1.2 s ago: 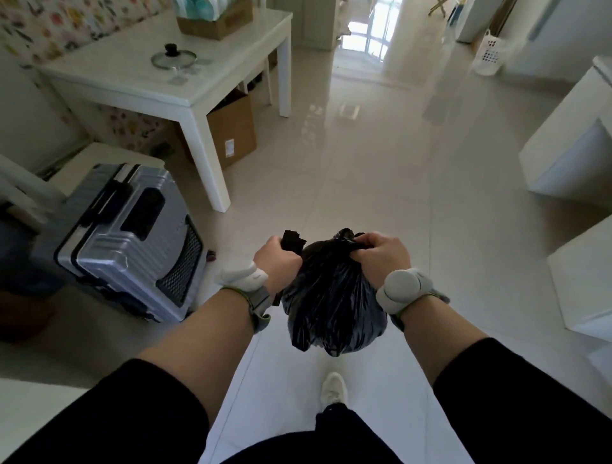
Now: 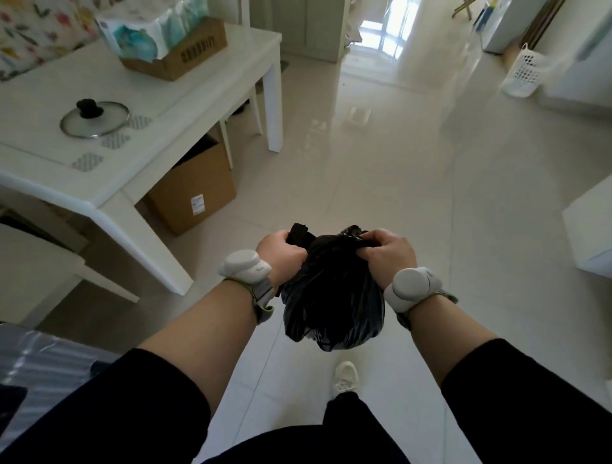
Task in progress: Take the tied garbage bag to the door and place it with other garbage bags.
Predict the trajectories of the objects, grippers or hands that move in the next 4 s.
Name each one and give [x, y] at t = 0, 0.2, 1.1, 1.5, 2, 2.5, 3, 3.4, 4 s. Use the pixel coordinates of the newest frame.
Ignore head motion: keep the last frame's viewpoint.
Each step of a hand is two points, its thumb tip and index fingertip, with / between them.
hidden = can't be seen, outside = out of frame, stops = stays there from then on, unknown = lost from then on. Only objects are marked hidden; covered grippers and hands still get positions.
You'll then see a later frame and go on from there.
tied black garbage bag: [333, 292] [356, 235] [345, 85] [344, 47] [321, 17] [316, 1] outside outside outside
small black roll of garbage bags: [298, 237] [319, 194] [324, 72] [318, 40] [300, 14] outside outside outside outside
left hand: [301, 256]/[303, 250] [323, 208]/[322, 207] [324, 79]/[326, 81] [321, 47]/[321, 46] [303, 18]/[302, 22] [298, 1]/[297, 5] outside outside outside
right hand: [357, 250]/[352, 238] [366, 204]/[361, 195] [358, 80]/[355, 77] [345, 47]/[340, 46] [324, 23]/[319, 21] [313, 5]/[309, 5] outside outside outside

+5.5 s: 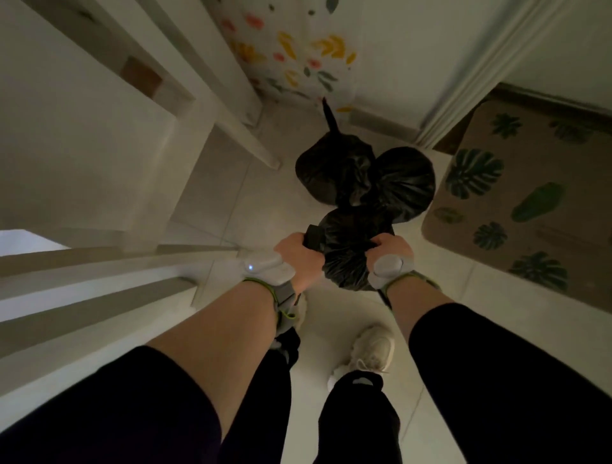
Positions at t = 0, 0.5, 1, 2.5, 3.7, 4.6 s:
small black roll of garbage bags: [314, 239] [301, 252] [306, 254] hidden outside hidden
left hand: [318, 258]/[319, 250] [303, 262]/[301, 258] [313, 268]/[309, 246] unknown
right hand: [370, 248]/[371, 240] [353, 229]/[364, 221] [365, 235]/[371, 220] unknown

